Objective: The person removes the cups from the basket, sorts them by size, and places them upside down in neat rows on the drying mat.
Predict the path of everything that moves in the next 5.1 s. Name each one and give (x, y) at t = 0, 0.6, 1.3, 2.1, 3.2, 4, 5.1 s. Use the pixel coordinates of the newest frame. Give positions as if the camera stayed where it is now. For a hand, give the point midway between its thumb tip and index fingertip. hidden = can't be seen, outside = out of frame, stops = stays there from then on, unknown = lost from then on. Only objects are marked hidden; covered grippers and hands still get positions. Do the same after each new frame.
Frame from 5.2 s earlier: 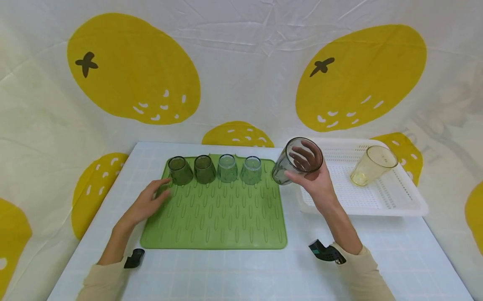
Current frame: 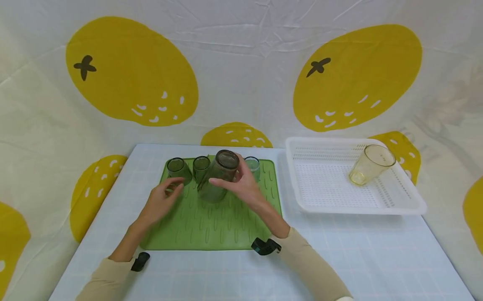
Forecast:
tall smoky gray glass: (218, 176) (204, 186) (192, 197) (190, 205) stops
left hand: (180, 184) (165, 187) (163, 190) stops
right hand: (216, 167) (199, 177) (183, 190) (178, 202) (200, 193) (242, 173) (315, 145)

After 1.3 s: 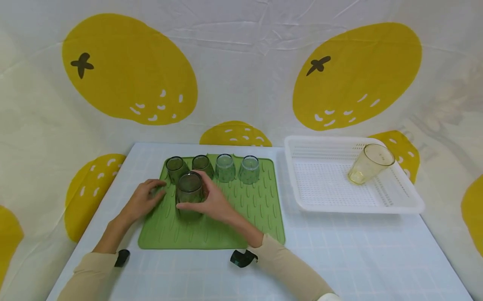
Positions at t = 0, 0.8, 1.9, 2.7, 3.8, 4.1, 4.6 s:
right hand: (182, 189) (177, 201) (199, 192) (241, 172) (315, 144) (337, 142) (369, 141)

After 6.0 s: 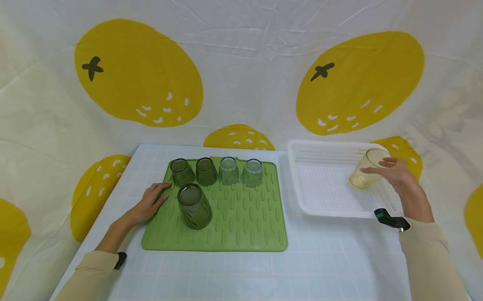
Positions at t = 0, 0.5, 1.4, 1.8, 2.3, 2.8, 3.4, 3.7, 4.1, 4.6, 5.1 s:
tall yellow glass: (371, 169) (372, 170) (364, 170) (360, 168) (351, 166) (333, 167) (307, 171) (294, 174) (278, 180) (268, 186) (262, 188)
left hand: (165, 192) (165, 191) (166, 178) (171, 170) (190, 163) (211, 163) (244, 172) (254, 176) (267, 181) (274, 187) (264, 179)
right hand: (381, 164) (380, 155) (368, 158) (362, 157) (351, 158) (331, 162) (304, 168) (290, 173) (273, 179) (269, 185) (257, 197)

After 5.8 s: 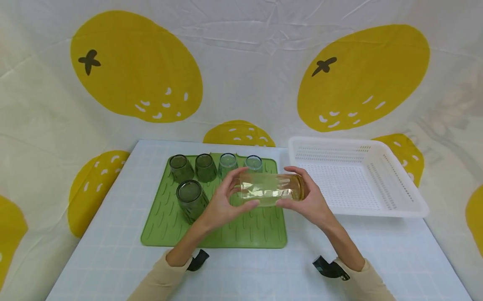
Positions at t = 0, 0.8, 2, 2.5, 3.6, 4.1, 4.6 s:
tall yellow glass: (268, 187) (263, 187) (251, 197) (249, 201) stops
left hand: (252, 185) (252, 198) (248, 204) (246, 207) (237, 187) (218, 184) (186, 175)
right hand: (281, 186) (272, 174) (246, 192) (242, 197) (270, 185) (297, 181) (321, 176)

